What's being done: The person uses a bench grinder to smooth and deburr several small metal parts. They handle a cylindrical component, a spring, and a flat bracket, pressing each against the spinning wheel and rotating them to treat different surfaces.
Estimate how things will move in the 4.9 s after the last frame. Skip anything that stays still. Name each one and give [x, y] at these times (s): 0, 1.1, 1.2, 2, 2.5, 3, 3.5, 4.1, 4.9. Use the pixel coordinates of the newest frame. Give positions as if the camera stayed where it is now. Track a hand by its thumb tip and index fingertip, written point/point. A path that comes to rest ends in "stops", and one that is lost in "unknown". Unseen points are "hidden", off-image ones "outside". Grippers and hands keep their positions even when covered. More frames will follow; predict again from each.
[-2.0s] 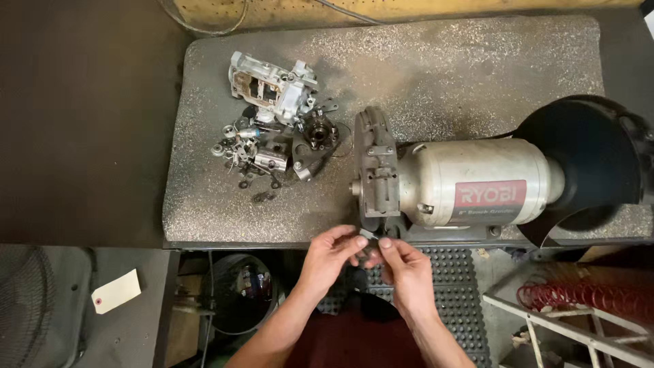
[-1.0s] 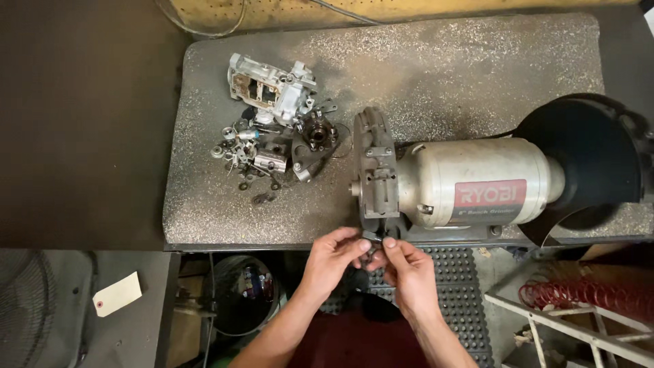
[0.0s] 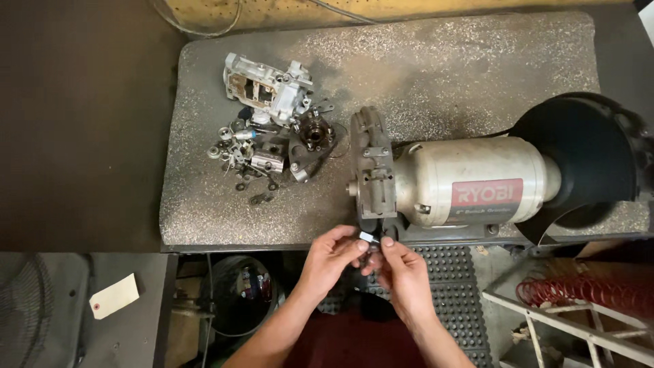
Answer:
small cylindrical metal fitting: [369, 240] [371, 241] [370, 243] [364, 239] [368, 252] [370, 262] [367, 242] [365, 254] [256, 270]
left hand: [364, 246]/[364, 238] [366, 242]/[366, 239] [363, 241]/[365, 238] [358, 242]/[359, 234] [357, 263]/[360, 243] [368, 268]/[365, 246] [364, 246]/[361, 239] [355, 264]/[357, 245] [255, 279]/[253, 266]
right hand: [384, 240]/[373, 257] [385, 240]/[377, 258] [382, 237]/[374, 256] [376, 242]/[368, 258] [378, 265]/[374, 251] [370, 270]/[371, 254] [360, 253]/[363, 257] [374, 265]/[375, 252] [269, 266]/[267, 267]

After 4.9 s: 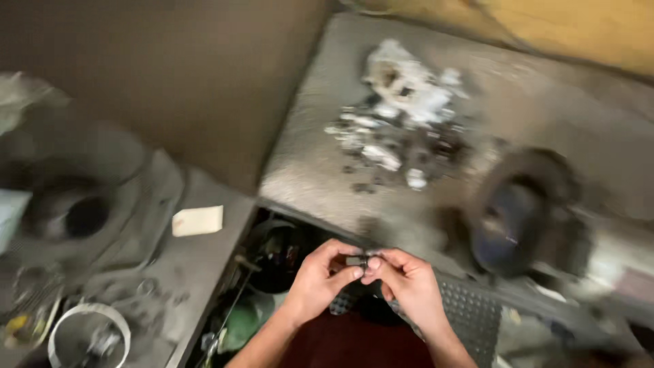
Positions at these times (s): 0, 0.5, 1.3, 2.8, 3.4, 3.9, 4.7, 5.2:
small cylindrical metal fitting: [360, 261] [178, 291] hidden hidden hidden hidden hidden hidden
gray metal block housing with bored holes: [382, 154] [382, 154] [382, 154] [423, 248] [462, 292] [461, 290] [460, 303] [459, 287]
left hand: [361, 270]/[359, 256] [162, 292]/[167, 310] [139, 277]/[147, 270] [417, 274]/[454, 228] [473, 280]/[475, 290] [457, 266]/[460, 285] [466, 297]/[469, 293] [472, 275]/[473, 283]
right hand: [371, 262]/[366, 261] [189, 277]/[190, 275] [232, 234]/[233, 233] [425, 253]/[423, 229] [477, 298]/[467, 291] [466, 282]/[464, 303] [461, 326]/[466, 301] [481, 298]/[468, 295]

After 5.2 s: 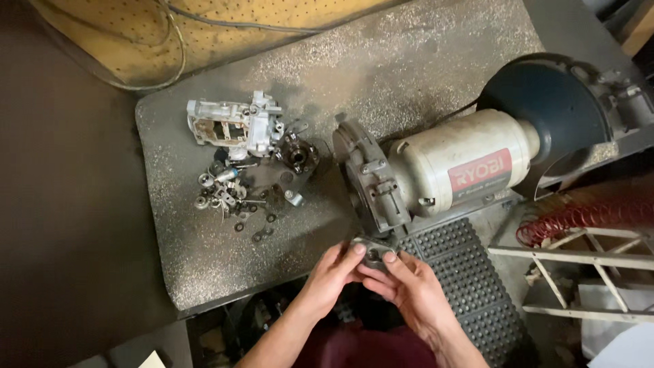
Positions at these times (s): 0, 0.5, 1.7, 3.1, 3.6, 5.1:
gray metal block housing with bored holes: [374, 255] [375, 254] [384, 254] [376, 252] [378, 255] [398, 278]
left hand: [363, 247]/[375, 247] [369, 248]/[364, 259] [373, 267]/[371, 244] [366, 262]/[361, 240] [368, 264]/[365, 244] [371, 291]/[379, 267]
right hand: [387, 256]/[380, 259] [392, 259]/[383, 258] [386, 263]/[392, 248] [380, 259]/[379, 252] [381, 262]/[377, 253] [403, 317]/[395, 255]

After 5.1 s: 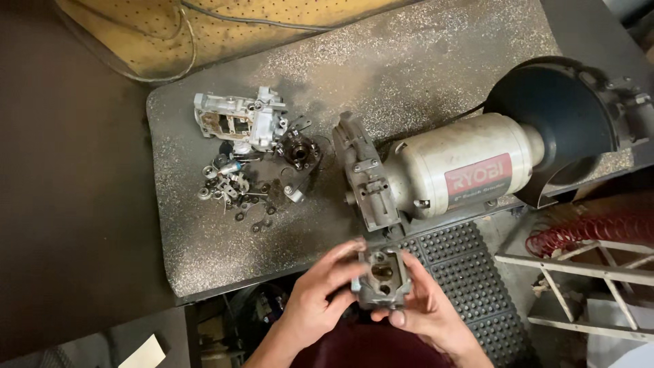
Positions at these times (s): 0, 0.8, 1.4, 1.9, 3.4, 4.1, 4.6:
gray metal block housing with bored holes: [382, 277] [368, 256] [371, 252] [377, 255] [376, 252] [376, 253] [368, 252]
left hand: [359, 289]/[366, 265] [345, 253]/[359, 246] [345, 242]/[358, 251] [352, 242]/[362, 252] [350, 242]/[369, 252] [351, 238]/[362, 254] [342, 237]/[353, 248]
right hand: [389, 317]/[387, 254] [388, 266]/[386, 257] [391, 258]/[383, 259] [399, 265]/[393, 267] [397, 259]/[389, 260] [397, 260]/[389, 264] [389, 258]/[382, 261]

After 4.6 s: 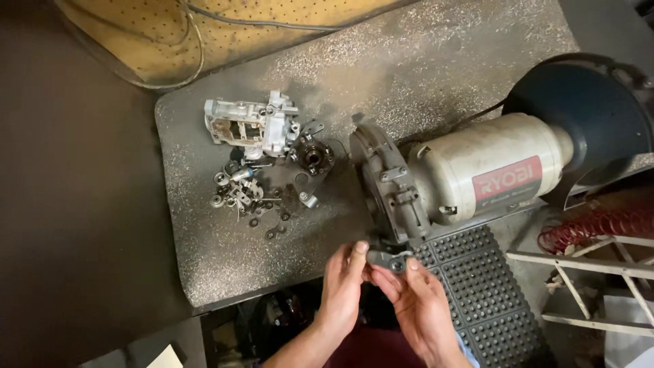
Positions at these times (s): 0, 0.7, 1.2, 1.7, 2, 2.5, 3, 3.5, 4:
gray metal block housing with bored holes: [388, 259] [373, 251] [378, 261] [382, 251] [390, 257] [393, 261] [397, 258] stops
left hand: [362, 245]/[372, 255] [349, 243]/[364, 255] [351, 252]/[363, 263] [359, 236]/[368, 250] [363, 243]/[372, 257] [368, 243]/[374, 259] [371, 245]/[387, 259] [372, 251]/[392, 254] [373, 251]/[395, 257]
right hand: [409, 264]/[402, 267] [392, 257]/[388, 261] [398, 267]/[394, 272] [402, 255]/[395, 259] [410, 264]/[404, 270] [415, 267]/[393, 264] [420, 262]/[413, 271] [423, 263]/[416, 266] [422, 262]/[419, 269]

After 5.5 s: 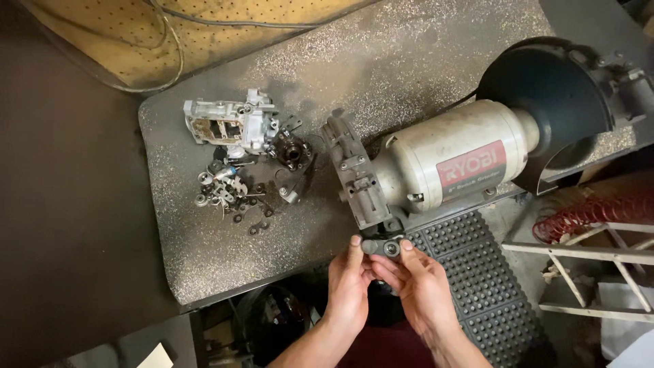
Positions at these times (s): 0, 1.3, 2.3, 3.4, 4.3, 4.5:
gray metal block housing with bored holes: [381, 245] [382, 247] [365, 262] [356, 250] [353, 246] [358, 244]
left hand: [355, 241]/[374, 244] [356, 244]/[378, 243] [337, 267]/[351, 253] [329, 246]/[343, 250] [327, 239]/[334, 253] [332, 236]/[342, 247]
right hand: [403, 247]/[400, 254] [405, 246]/[390, 250] [386, 273]/[368, 251] [379, 257]/[366, 254] [374, 249]/[362, 252] [378, 246]/[371, 253]

